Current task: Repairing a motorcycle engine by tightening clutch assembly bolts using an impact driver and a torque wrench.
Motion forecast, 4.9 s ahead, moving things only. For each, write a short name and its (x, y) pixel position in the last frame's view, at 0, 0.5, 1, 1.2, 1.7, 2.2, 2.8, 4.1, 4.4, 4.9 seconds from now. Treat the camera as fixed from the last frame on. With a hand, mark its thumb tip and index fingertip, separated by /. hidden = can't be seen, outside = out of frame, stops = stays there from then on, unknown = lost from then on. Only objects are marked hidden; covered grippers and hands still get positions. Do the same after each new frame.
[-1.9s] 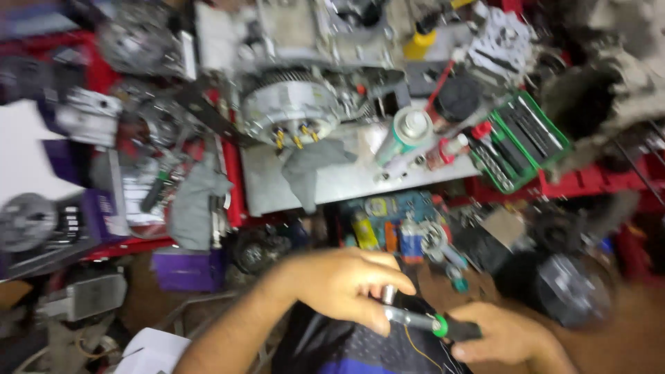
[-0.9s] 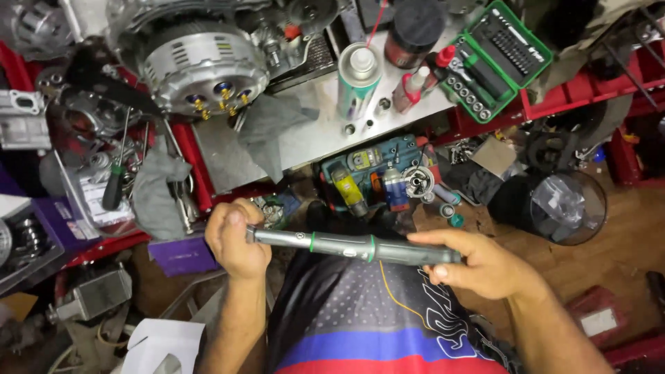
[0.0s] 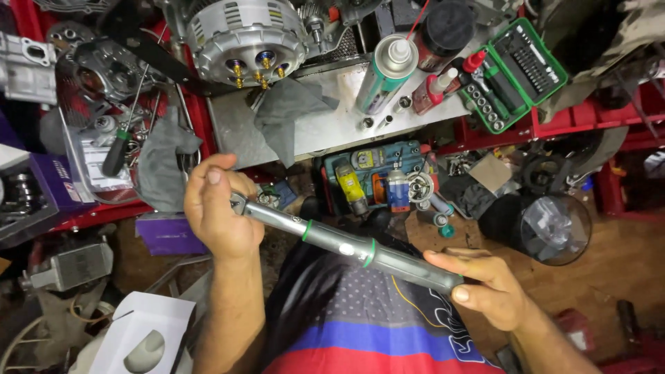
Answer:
black and green torque wrench: (346, 245) (342, 249) (342, 242) (340, 242) (304, 232) (318, 241) (306, 228) (323, 234) (331, 238) (345, 240)
left hand: (217, 175)/(234, 163) (202, 183)/(220, 169) (202, 179)/(217, 161) (203, 180)/(216, 161) (163, 195)/(176, 178) (174, 199)/(184, 180) (176, 186)/(186, 169) (185, 200)/(196, 185) (191, 192)/(202, 178) (200, 190)/(213, 175)
right hand: (455, 292)/(428, 254) (464, 290)/(436, 251) (465, 285)/(442, 241) (467, 283)/(443, 239) (439, 251)/(424, 222) (439, 260)/(425, 238) (416, 259)/(439, 231) (438, 251)/(431, 231) (418, 264)/(434, 235) (445, 262)/(435, 242)

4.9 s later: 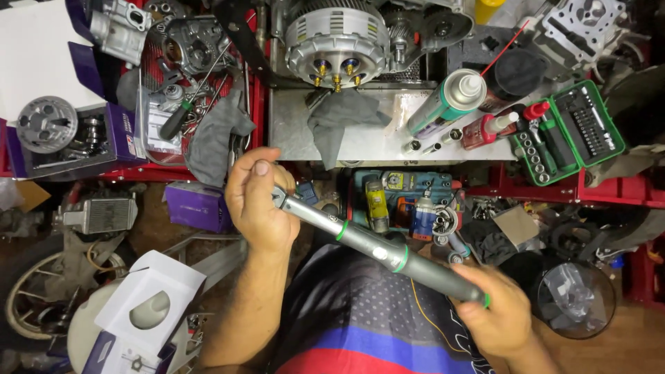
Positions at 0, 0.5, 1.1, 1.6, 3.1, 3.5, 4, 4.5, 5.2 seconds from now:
black and green torque wrench: (377, 248) (381, 251) (384, 248) (386, 253) (393, 261) (389, 265) (388, 260) (403, 262) (435, 256)
left hand: (263, 167)/(276, 156) (271, 178)/(282, 167) (272, 178)/(282, 169) (279, 180)/(289, 169) (273, 198)/(286, 184) (275, 207)/(287, 190) (281, 198)/(293, 182) (299, 202)/(310, 189) (224, 143)/(200, 128)
right hand: (467, 297)/(459, 275) (480, 278)/(453, 267) (474, 305)/(469, 261) (478, 286)/(449, 271) (488, 306)/(471, 275) (489, 291)/(461, 282) (486, 280)/(457, 279) (519, 279)/(469, 269) (434, 266)/(441, 266)

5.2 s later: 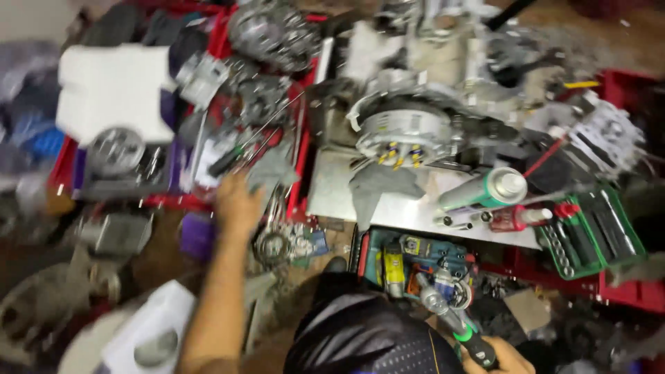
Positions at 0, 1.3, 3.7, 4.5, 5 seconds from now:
black and green torque wrench: (464, 335) (480, 333) hidden (489, 217) (500, 229)
light grey rag: (270, 169) (452, 94) hidden hidden hidden
left hand: (271, 189)/(252, 171) (412, 150)/(432, 136) (409, 170)/(425, 154) (439, 169)/(432, 153) (444, 166)/(427, 147)
right hand: (463, 344)/(470, 346) (502, 347)/(506, 332) unknown

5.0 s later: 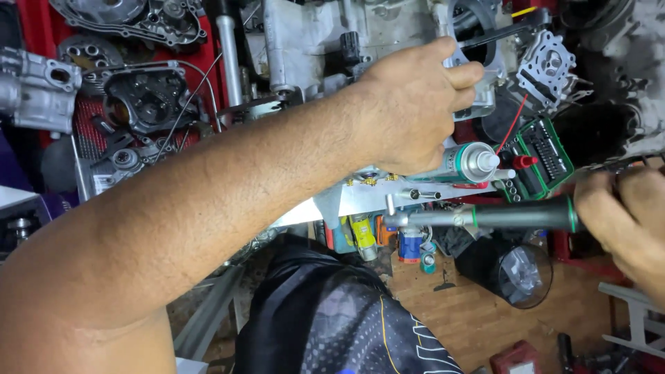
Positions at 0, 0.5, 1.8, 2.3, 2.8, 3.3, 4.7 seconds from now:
black and green torque wrench: (507, 216) (492, 208) (473, 217) (474, 211) (501, 197) (489, 194) (522, 205)
left hand: (440, 161)/(409, 133) (444, 161)/(416, 137) (450, 167)/(428, 128) (448, 155)/(433, 127) (447, 157)/(417, 119) (441, 158)/(414, 130) (378, 213)/(391, 198)
right hand: (600, 194)/(601, 178) (596, 183)/(590, 166) (595, 195)/(583, 167) (591, 191)/(588, 155) (618, 156)/(601, 163) (561, 147)/(556, 175) (630, 173)/(634, 171)

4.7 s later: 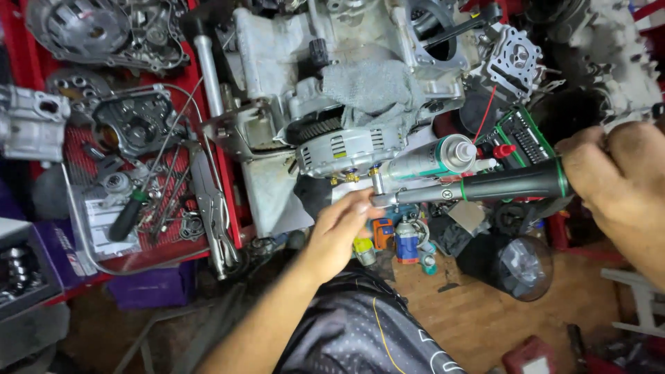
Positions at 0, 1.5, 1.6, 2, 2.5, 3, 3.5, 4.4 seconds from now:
black and green torque wrench: (499, 185) (494, 187) (483, 194) (449, 186) (449, 195) stops
left hand: (367, 207)/(379, 193) (374, 195)/(390, 193) (364, 200)/(379, 200) (345, 191)/(352, 192) (350, 193)/(346, 193) (346, 197)/(358, 198) (352, 192)/(365, 196) (351, 195)/(354, 194)

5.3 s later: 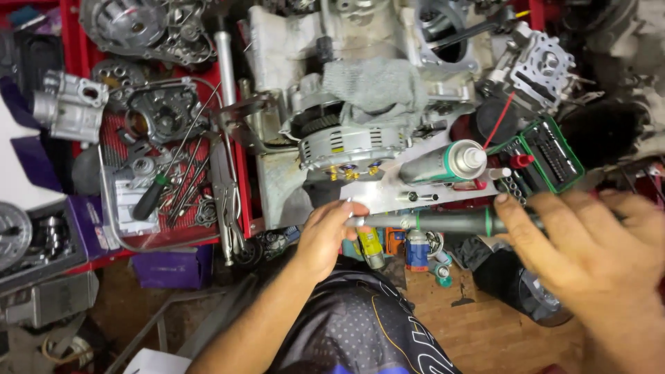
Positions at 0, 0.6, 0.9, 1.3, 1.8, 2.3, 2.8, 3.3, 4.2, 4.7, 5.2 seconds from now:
black and green torque wrench: (447, 221) (366, 253) (351, 221) (344, 198) (305, 193) (335, 192) (339, 191) (339, 191) (339, 191) hidden hidden
left hand: (349, 205)/(367, 211) (323, 211)/(322, 195) (353, 191)/(346, 182) (357, 185)/(348, 183) (363, 190)/(359, 188) (201, 210)/(192, 201) (160, 195)/(146, 178) (189, 220)/(174, 203) (401, 300)/(408, 283) (434, 317)/(426, 311) (565, 320)/(556, 314)
right hand: (500, 220)/(505, 200) (379, 270)/(391, 253) (353, 234)/(360, 221) (351, 204)/(356, 196) (355, 196)/(362, 178) (348, 218)/(356, 190) (343, 238)/(352, 213) (361, 252)/(366, 231) (462, 364)/(476, 354) outside outside

